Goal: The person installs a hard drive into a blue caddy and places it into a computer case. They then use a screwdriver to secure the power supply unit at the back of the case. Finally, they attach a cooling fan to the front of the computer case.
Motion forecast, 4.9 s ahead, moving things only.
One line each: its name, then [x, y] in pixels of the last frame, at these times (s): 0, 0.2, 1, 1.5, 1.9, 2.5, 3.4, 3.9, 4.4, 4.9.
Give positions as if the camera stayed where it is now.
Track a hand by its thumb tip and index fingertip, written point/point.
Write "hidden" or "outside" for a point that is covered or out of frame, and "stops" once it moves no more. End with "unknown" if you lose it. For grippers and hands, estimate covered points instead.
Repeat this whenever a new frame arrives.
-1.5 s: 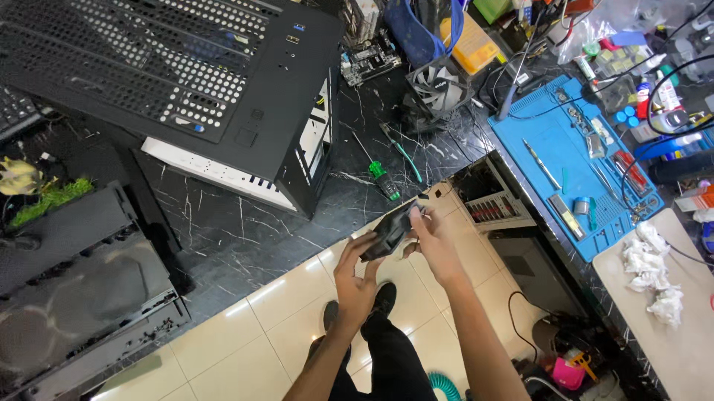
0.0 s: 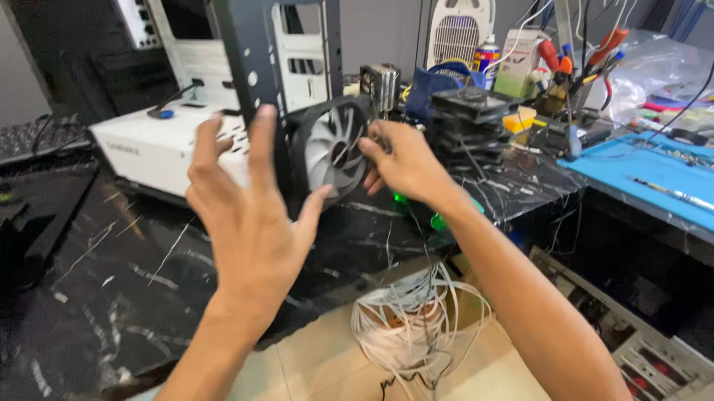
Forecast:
black cooling fan with white blades: [332, 154] [328, 151] [320, 162] [325, 154] [323, 158] [328, 155] [316, 157] [313, 162] [320, 157] [320, 156]
left hand: [334, 193]/[265, 123] [326, 181]/[215, 93] [332, 204]/[297, 120] [332, 198]/[302, 125] [327, 206]/[304, 127] [331, 207]/[310, 127] [319, 209]/[284, 131] [319, 212]/[282, 136] [326, 204]/[298, 133] [326, 199]/[302, 131]
right hand: [362, 146]/[370, 157] [352, 143]/[362, 156] [341, 150]/[351, 160] [362, 150]/[376, 169] [452, 308]/[447, 326] [520, 394]/[509, 370] [392, 84]/[378, 95] [363, 41]/[353, 52] outside/[348, 8] outside/[329, 3]

